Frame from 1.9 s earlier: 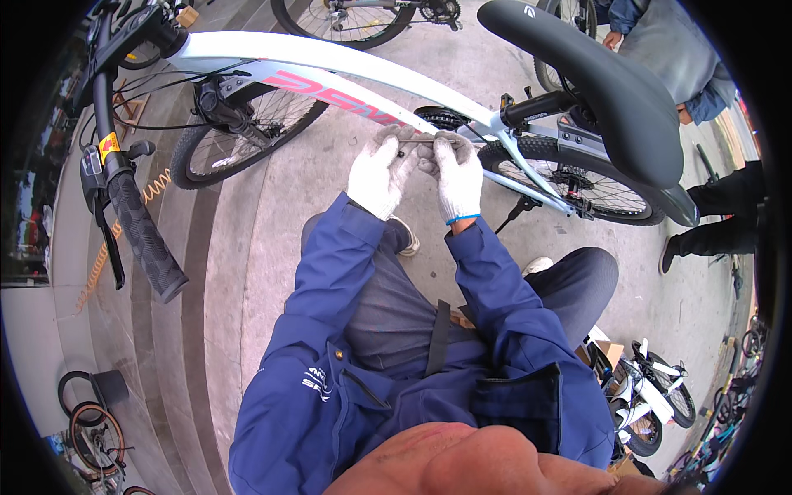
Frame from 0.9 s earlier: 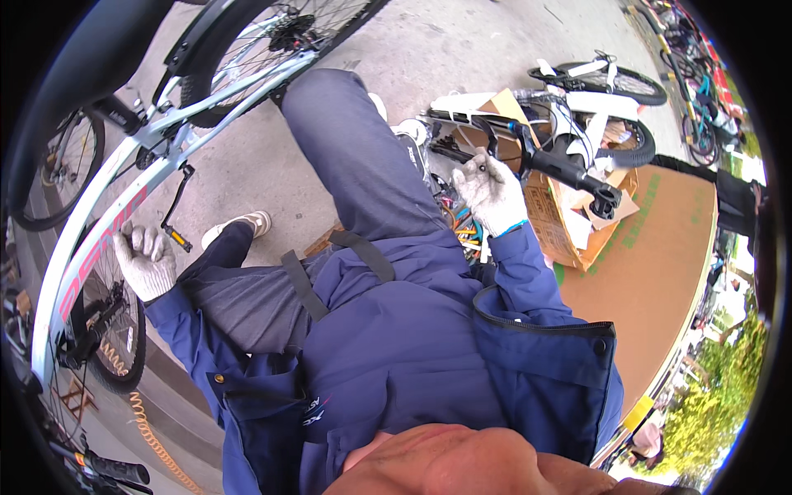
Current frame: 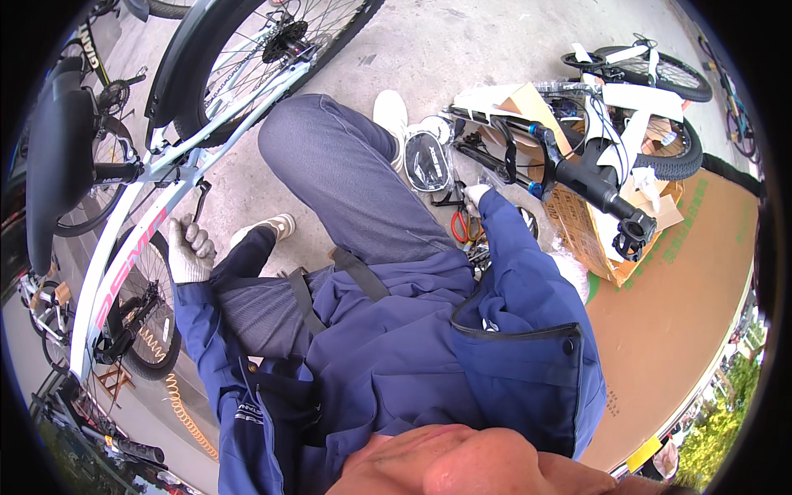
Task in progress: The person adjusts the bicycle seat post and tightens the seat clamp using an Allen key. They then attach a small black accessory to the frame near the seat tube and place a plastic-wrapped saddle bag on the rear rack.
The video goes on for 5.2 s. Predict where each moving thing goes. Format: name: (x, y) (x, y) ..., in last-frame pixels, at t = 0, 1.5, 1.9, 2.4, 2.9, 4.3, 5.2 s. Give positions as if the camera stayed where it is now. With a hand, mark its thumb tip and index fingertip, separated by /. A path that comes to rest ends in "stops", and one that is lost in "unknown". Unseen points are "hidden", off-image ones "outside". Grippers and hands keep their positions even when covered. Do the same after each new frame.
black bottle cage: hidden (469, 36) (459, 44) (408, 38) (313, 63) (187, 242) (144, 227)
left hand: (171, 220)/(186, 218) (207, 212)/(219, 220) (225, 209)/(234, 219) (225, 202)/(237, 209) (212, 215)/(207, 198) (171, 264)/(174, 262) (144, 242)/(142, 238)
right hand: (464, 191)/(465, 196) (467, 54)/(473, 48) (468, 54)/(466, 57) (422, 46)/(421, 47) (342, 53)/(330, 58) (194, 201)/(192, 179) (172, 201)/(167, 198)

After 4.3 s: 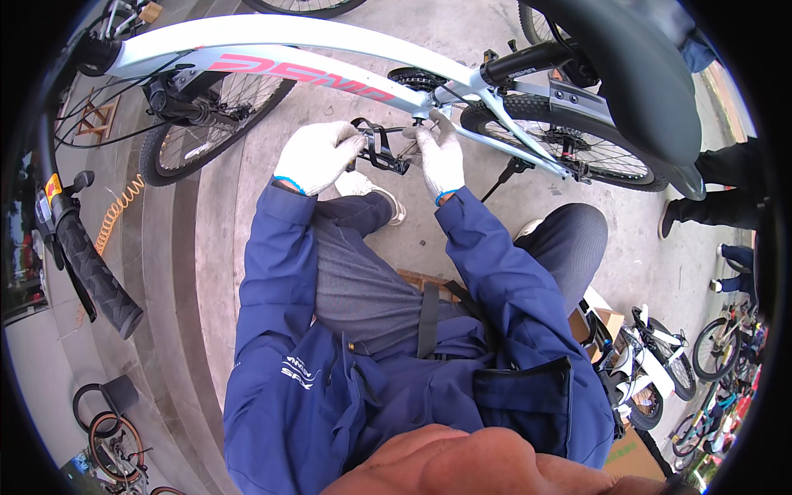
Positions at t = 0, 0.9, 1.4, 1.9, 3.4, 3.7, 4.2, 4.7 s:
black bottle cage: (380, 145) (383, 86) (399, 79) (410, 78) (406, 84) (400, 82) (397, 79) (393, 78)
left hand: (361, 142)/(354, 142) (376, 96)/(372, 88) (392, 67)/(382, 62) (402, 69)/(393, 67) (394, 74)/(383, 72) (392, 71)/(382, 72) (386, 75)/(380, 70) (380, 80)/(376, 68)
right hand: (421, 131)/(431, 114) (426, 111)/(422, 103) (421, 84)/(420, 78) (427, 82)/(427, 79) (415, 87)/(417, 86) (419, 86)/(419, 85) (413, 83)/(417, 78) (411, 84)/(409, 80)

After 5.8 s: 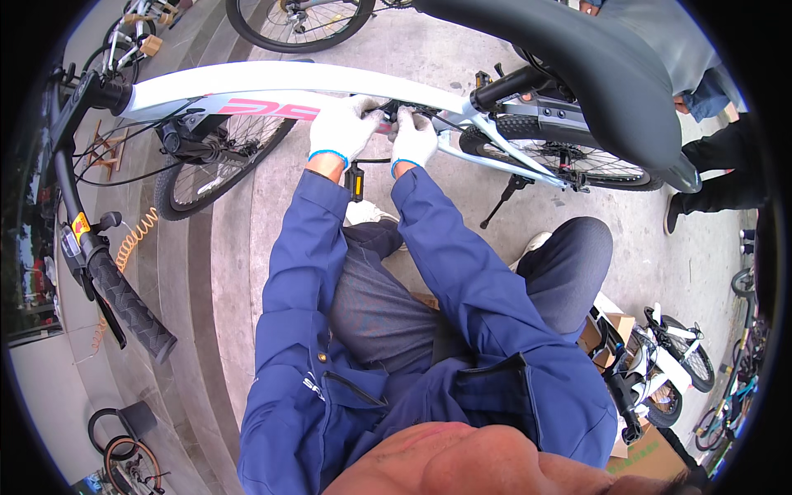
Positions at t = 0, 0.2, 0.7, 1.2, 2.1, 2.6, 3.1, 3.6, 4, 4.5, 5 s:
long Allen key: hidden hidden hidden hidden hidden (436, 167) (442, 151) (426, 150) (430, 142) (417, 119) hidden
left hand: (378, 114)/(373, 103) (379, 113)/(375, 103) (378, 113)/(373, 103) (377, 114)/(373, 104) (373, 124)/(368, 106) (340, 158)/(348, 149) (385, 147)/(399, 139) (382, 145)/(394, 133) (387, 151)/(385, 134) (360, 126)/(363, 115) (360, 128)/(362, 114)
right hand: (403, 113)/(402, 113) (402, 114)/(405, 110) (402, 114)/(402, 112) (402, 116)/(403, 112) (401, 117)/(399, 110) (427, 169)/(429, 163) (439, 155)/(446, 141) (431, 156)/(437, 143) (447, 148)/(444, 140) (421, 119)/(424, 110) (404, 112)/(405, 106)

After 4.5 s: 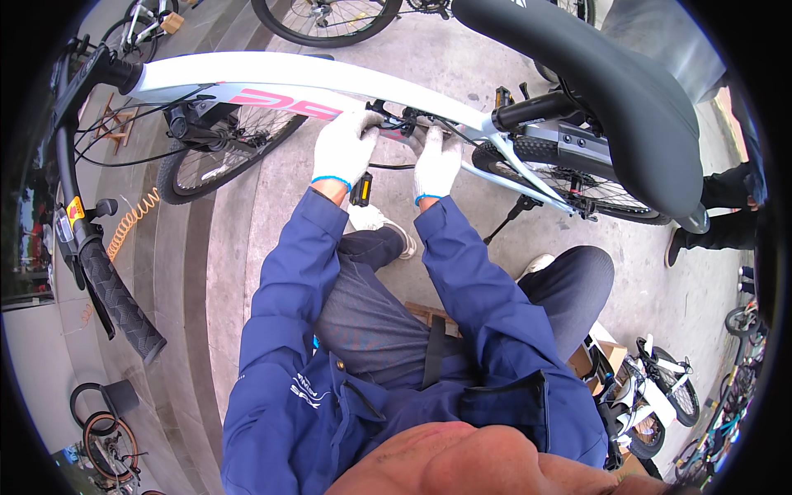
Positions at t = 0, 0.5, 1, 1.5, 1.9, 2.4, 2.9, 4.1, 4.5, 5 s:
long Allen key: (433, 129) hidden hidden hidden hidden hidden hidden hidden (440, 180) (422, 247)
left hand: (374, 130)/(379, 119) (375, 132)/(378, 118) (383, 140)/(387, 108) (398, 121)/(403, 109) (401, 120)/(404, 109) (402, 119)/(404, 106) (404, 120)/(406, 107) (402, 123)/(406, 105) (252, 190)/(237, 178) (326, 349)/(323, 346)
right hand: (437, 130)/(441, 121) (421, 121)/(422, 114) (420, 117)/(424, 117) (420, 114)/(426, 119) (419, 113)/(425, 115) (415, 108)/(420, 114) (415, 110)/(420, 119) (418, 110)/(425, 122) (454, 193)/(450, 193) (482, 263)/(485, 261)

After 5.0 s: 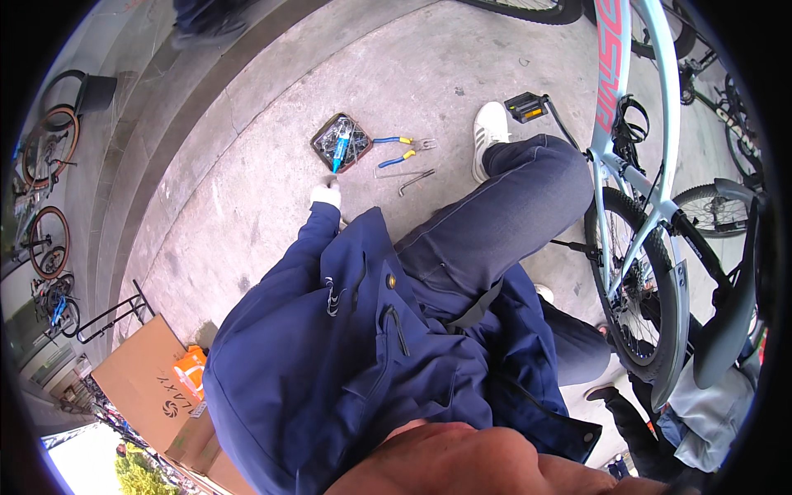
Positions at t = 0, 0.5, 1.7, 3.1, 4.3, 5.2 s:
long Allen key: (503, 189) (443, 203) stops
small silver Allen key: hidden hidden (380, 88) (601, 124) (604, 131) (607, 111)
left hand: (335, 180)/(333, 174) (380, 176)/(380, 177) (376, 82)/(368, 78) (618, 109)/(619, 104) (611, 103)/(612, 95) (619, 104)/(617, 103)
right hand: (512, 246)/(514, 247) (545, 267)/(547, 268) (564, 193)/(565, 191) (598, 129)/(581, 119) (599, 131)/(588, 129) (601, 106)/(591, 94)

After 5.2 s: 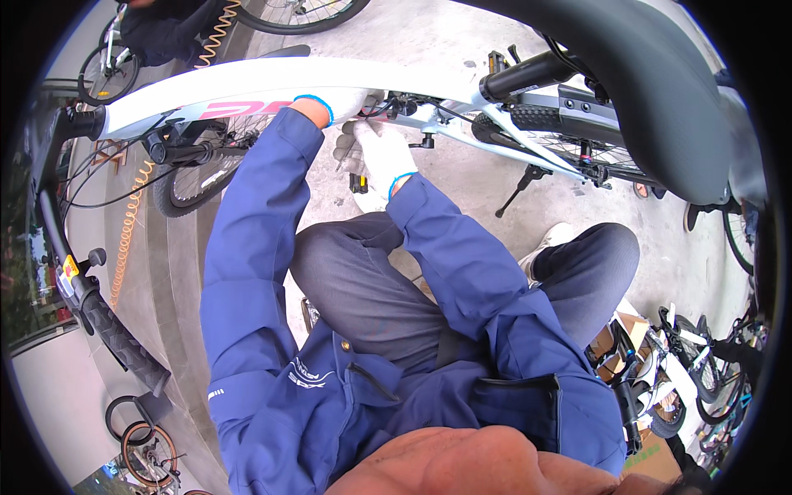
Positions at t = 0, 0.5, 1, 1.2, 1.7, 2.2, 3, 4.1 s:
small silver Allen key: (368, 115) (385, 117) (384, 116) (389, 119) (410, 144) (408, 117) (403, 120) (411, 117)
right hand: (359, 123)/(346, 127) (381, 134)/(383, 132) (380, 136)/(382, 135) (379, 131)/(376, 139) (405, 153)/(405, 155) (415, 133)/(411, 140) (399, 135)/(393, 144) (414, 132)/(413, 138)

